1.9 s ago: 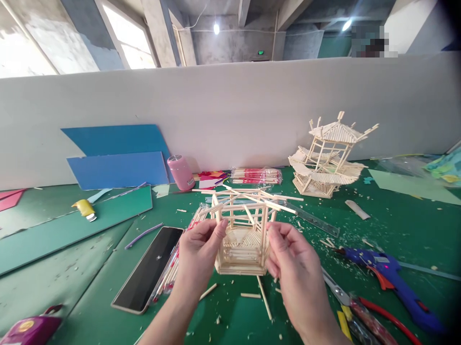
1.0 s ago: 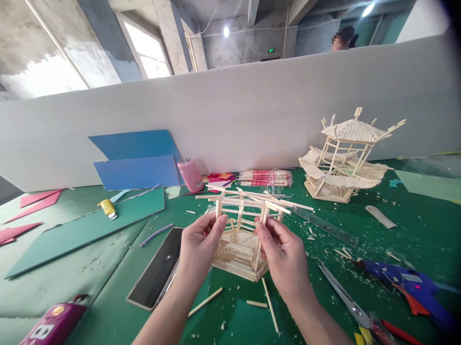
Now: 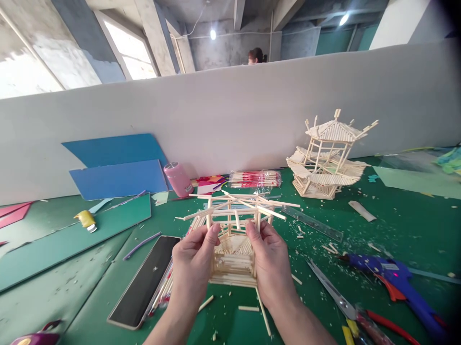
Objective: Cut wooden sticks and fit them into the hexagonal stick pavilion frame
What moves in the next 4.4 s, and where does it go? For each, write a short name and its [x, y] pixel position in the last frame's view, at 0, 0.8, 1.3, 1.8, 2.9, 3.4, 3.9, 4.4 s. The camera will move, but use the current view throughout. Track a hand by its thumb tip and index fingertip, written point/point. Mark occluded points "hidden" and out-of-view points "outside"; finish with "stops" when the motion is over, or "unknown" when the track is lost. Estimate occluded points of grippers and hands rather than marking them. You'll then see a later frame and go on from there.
left hand: [219, 226]/[219, 244] [219, 227]/[217, 246] [219, 228]/[218, 247] [219, 231]/[217, 250] stops

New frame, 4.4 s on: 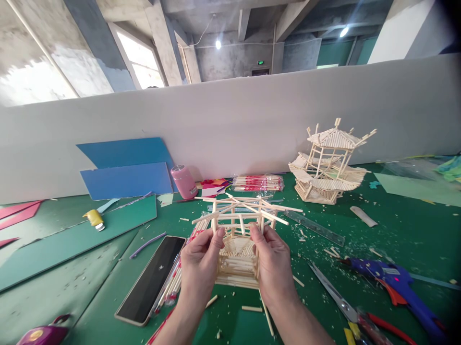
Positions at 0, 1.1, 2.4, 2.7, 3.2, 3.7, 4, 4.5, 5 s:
hexagonal stick pavilion frame: [238, 243] [239, 244] [258, 234] [259, 234] [254, 220] [264, 220] [257, 220] [246, 236] [242, 235]
left hand: [225, 232]/[223, 249] [228, 234]/[228, 246] [259, 261]/[268, 270] [260, 262]/[271, 275] [252, 234]/[260, 249] [270, 238]/[279, 257] [252, 235]/[259, 250] [222, 230]/[227, 236] [221, 229]/[225, 226]
right hand: [253, 226]/[250, 236] [253, 227]/[249, 231] [259, 248]/[256, 250] [258, 251]/[256, 249] [256, 228]/[253, 231] [275, 231]/[278, 241] [262, 231]/[257, 232] [273, 251]/[273, 241] [249, 254]/[246, 262]

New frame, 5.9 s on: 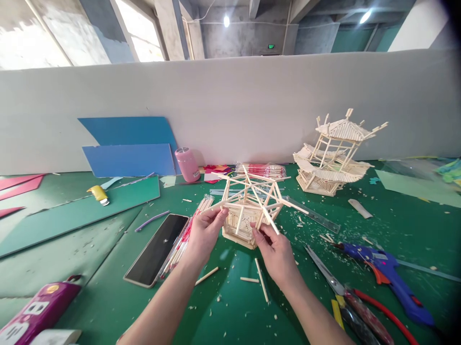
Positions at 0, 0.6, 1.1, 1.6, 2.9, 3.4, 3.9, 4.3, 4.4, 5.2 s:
hexagonal stick pavilion frame: [249, 209] [248, 210] [247, 211] [244, 216] stops
wooden stick: [261, 280] [261, 280] [261, 280] [261, 280] [253, 285] [255, 271] [266, 277] [273, 278] [272, 291] [250, 313]
left hand: [230, 210]/[234, 216] [225, 227]/[226, 216] [224, 220]/[225, 231] [219, 222]/[220, 231] [208, 282]/[212, 273] [200, 282]/[202, 286] [209, 285]/[211, 281] [228, 312]/[235, 315] [230, 315]/[238, 319] [260, 326]/outside
right hand: [254, 229]/[247, 228] [270, 256]/[264, 246] [298, 264]/[296, 283] [300, 272]/[299, 293] [263, 273]/[258, 267] [264, 286]/[252, 292] [282, 283]/[267, 264] [278, 283]/[273, 288] [275, 284]/[274, 294] [255, 289]/[255, 307]

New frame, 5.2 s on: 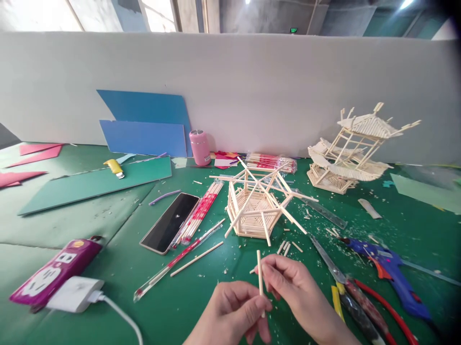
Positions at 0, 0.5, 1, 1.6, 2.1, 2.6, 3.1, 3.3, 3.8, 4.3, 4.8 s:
wooden stick: [261, 282] [253, 243] [292, 257] [292, 254] [280, 263] [274, 251] [269, 233] [268, 231] [264, 229] stops
left hand: [269, 294]/[273, 317] [261, 249]/[267, 268] [308, 278]/[301, 304] [242, 239]/[239, 232] [240, 215]/[244, 223] [221, 229]/[223, 224] [256, 224]/[262, 251] [261, 225]/[263, 250] [265, 232]/[270, 259] stops
right hand: [265, 264]/[262, 279] [284, 246]/[273, 241] [290, 252]/[279, 260] [291, 253]/[284, 263] [278, 259]/[272, 272] [271, 247]/[266, 261] [267, 225]/[269, 248] [264, 224]/[265, 245] [262, 222]/[269, 245] [262, 221]/[265, 243] [262, 221]/[264, 241]

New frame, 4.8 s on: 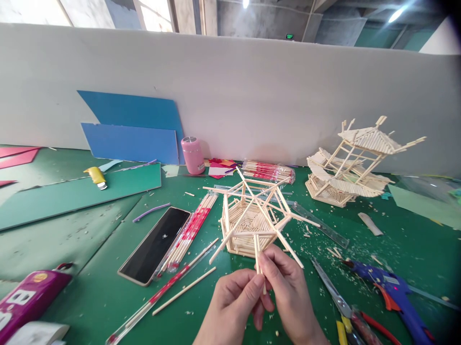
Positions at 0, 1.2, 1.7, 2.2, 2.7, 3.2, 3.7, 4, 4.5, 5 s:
wooden stick: [262, 265] [261, 265] [261, 265] [261, 264] [262, 273] [277, 307] [302, 340] [281, 344] [277, 329] [271, 337]
left hand: [267, 273]/[273, 303] [266, 280]/[276, 304] [267, 277]/[275, 300] [266, 276]/[274, 300] [270, 292]/[278, 312] [283, 331]/outside outside outside [286, 324]/[293, 339] [277, 309]/[280, 319]
right hand: [261, 254]/[264, 280] [262, 253]/[267, 280] [261, 253]/[266, 279] [261, 253]/[266, 277] [265, 264]/[266, 291] [358, 343]/[351, 320] outside/[287, 322] outside [280, 333]/[263, 329] [314, 332]/[304, 307]

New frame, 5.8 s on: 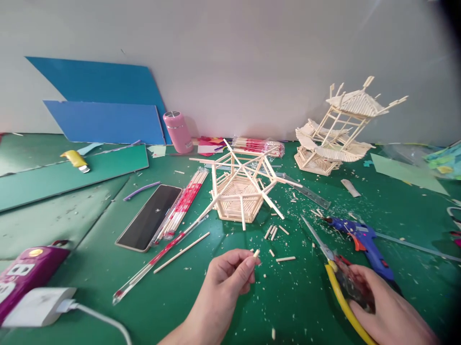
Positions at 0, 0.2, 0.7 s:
scissors with red and yellow handles: [336, 265] [323, 283] [292, 292]
right hand: [342, 291]/[342, 272] [328, 310]/[325, 284] [305, 335]/[290, 278]

